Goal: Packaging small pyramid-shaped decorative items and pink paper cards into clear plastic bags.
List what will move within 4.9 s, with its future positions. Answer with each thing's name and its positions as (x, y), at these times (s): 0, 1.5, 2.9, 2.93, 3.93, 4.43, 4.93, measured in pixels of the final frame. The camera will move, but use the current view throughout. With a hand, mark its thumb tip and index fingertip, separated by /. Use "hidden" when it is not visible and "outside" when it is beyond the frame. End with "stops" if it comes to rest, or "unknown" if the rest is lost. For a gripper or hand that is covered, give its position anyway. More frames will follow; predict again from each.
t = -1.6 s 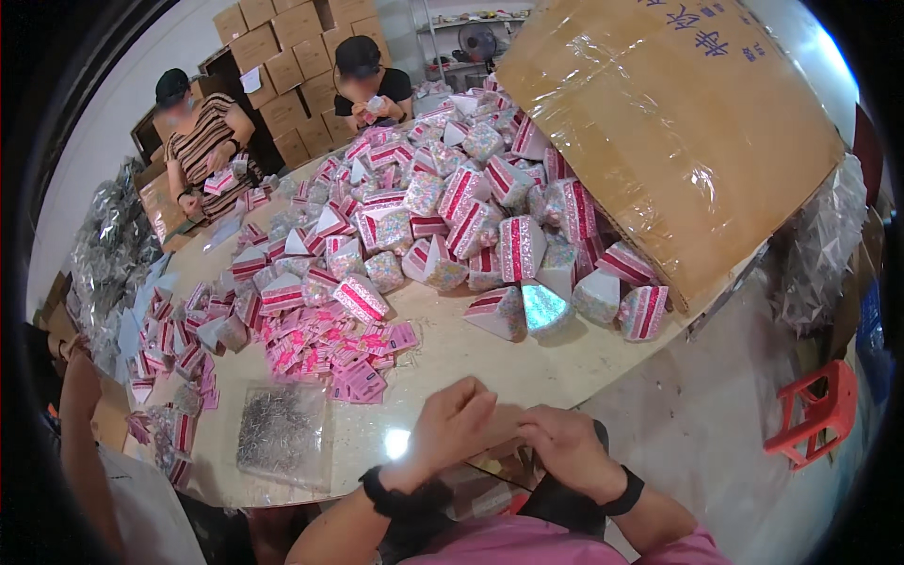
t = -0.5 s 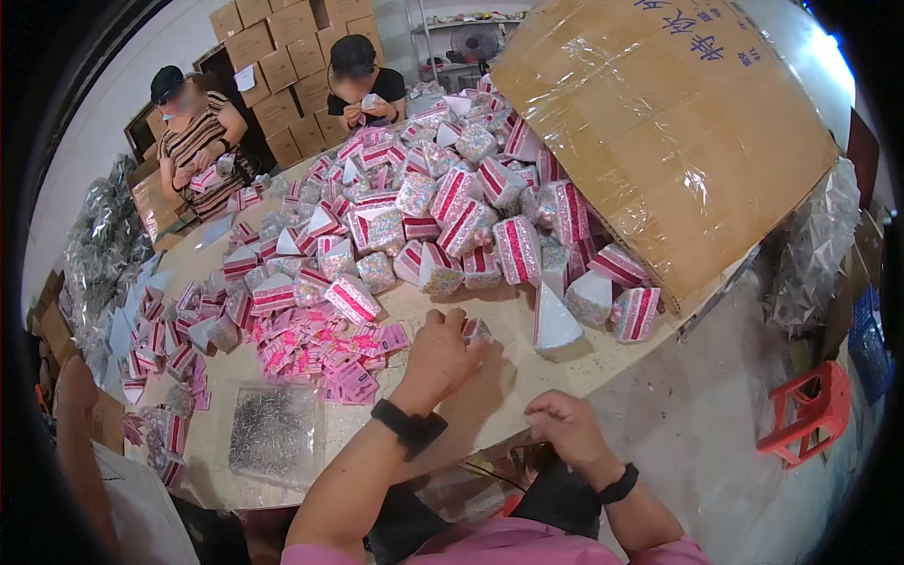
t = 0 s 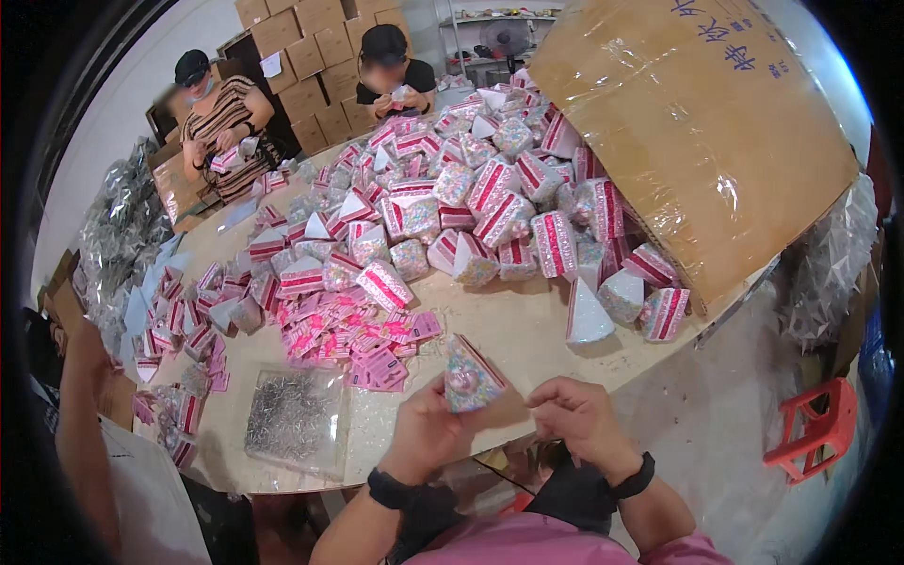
glittery cake-slice ornament: (470, 379) (439, 391) (442, 389) (442, 388) (446, 391) (447, 392) (439, 394)
left hand: (450, 399)/(473, 365) (464, 422)/(423, 373) (465, 417)/(432, 374) (465, 417)/(433, 374) (467, 420)/(434, 377) (469, 421)/(436, 377) (463, 415)/(429, 386)
right hand: (537, 408)/(530, 403) (491, 425)/(482, 412) (494, 422)/(488, 407) (493, 422)/(488, 407) (500, 425)/(493, 412) (498, 427)/(490, 412) (490, 431)/(480, 413)

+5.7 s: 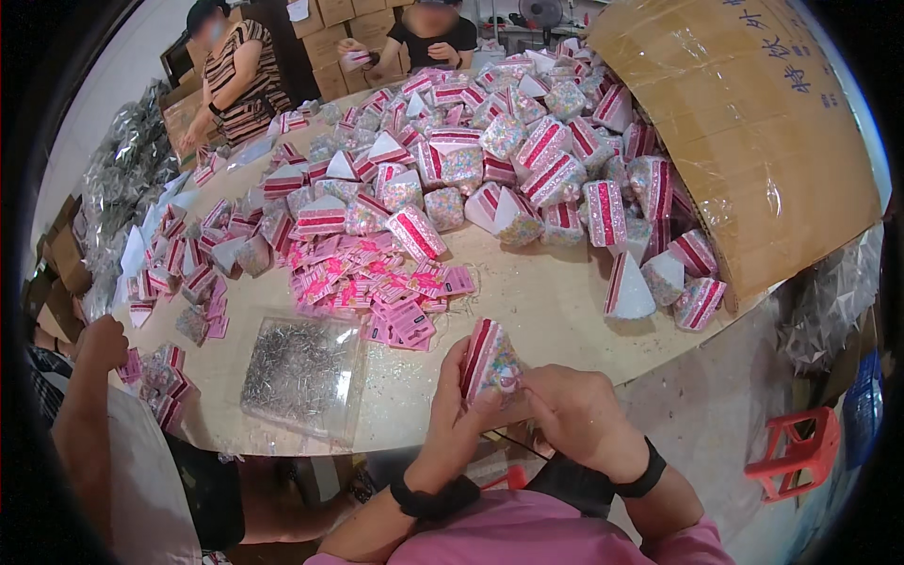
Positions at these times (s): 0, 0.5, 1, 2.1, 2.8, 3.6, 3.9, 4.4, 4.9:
glittery cake-slice ornament: (490, 363) (486, 361) (489, 370) (482, 366) (483, 365) (483, 346) (483, 346) (483, 346) (491, 345)
left hand: (501, 389)/(471, 338) (501, 387)/(461, 334) (500, 396)/(479, 349) (499, 395)/(475, 342) (500, 395)/(477, 342) (502, 404)/(494, 360) (509, 434)/(511, 417) (504, 461)/(510, 451) (501, 370)/(463, 325)
right hand: (531, 398)/(525, 387) (530, 392)/(525, 384) (521, 390)/(520, 383) (513, 388)/(516, 387) (514, 387)/(517, 384) (520, 392)/(519, 402) (521, 421)/(519, 427) (525, 443)/(522, 448) (528, 403)/(522, 412)

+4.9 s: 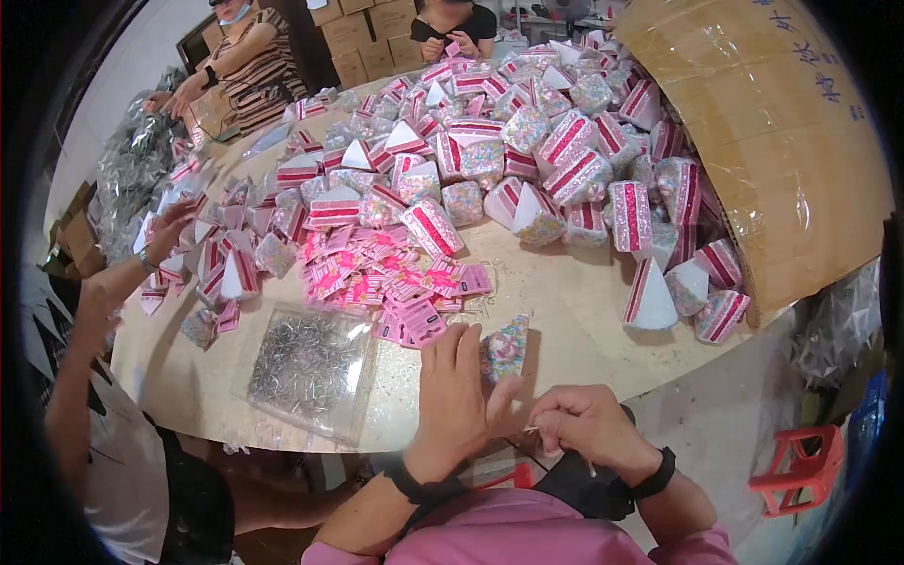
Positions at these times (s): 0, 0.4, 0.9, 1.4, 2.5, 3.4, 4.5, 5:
glittery cake-slice ornament: (504, 352) (495, 367) (495, 367) (496, 370) (473, 376) (476, 369) (481, 367) (484, 368)
left hand: (513, 378)/(476, 329) (541, 437)/(537, 396) (527, 432)/(517, 431) (500, 389)/(472, 351) (490, 408)/(457, 353) (498, 405)/(456, 352) stops
right hand: (539, 413)/(532, 422) (541, 408)/(537, 414) (532, 443)/(530, 425) (537, 423)/(533, 411) (503, 411)/(496, 401) (511, 400)/(510, 399) stops

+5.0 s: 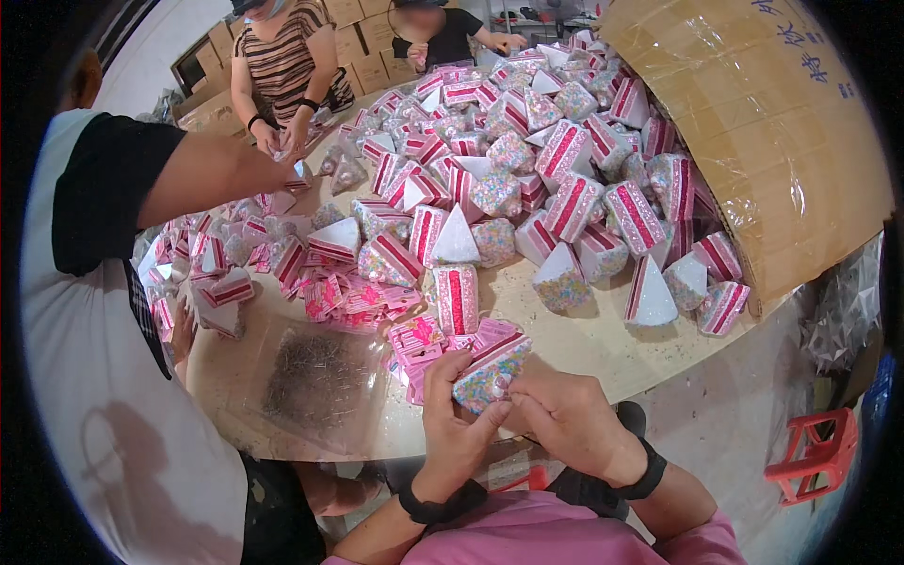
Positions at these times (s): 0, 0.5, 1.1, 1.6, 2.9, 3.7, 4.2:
left hand: (510, 403)/(469, 358) (510, 405)/(469, 360) (508, 403)/(472, 359) (504, 395)/(475, 353) (492, 392)/(462, 359) (505, 382)/(476, 349) (507, 378)/(479, 346)
right hand: (519, 409)/(518, 395) (526, 394)/(522, 393) (524, 394)/(518, 388) (531, 396)/(525, 385) (510, 386)/(505, 381) (521, 378)/(517, 372) (536, 374)/(529, 372)

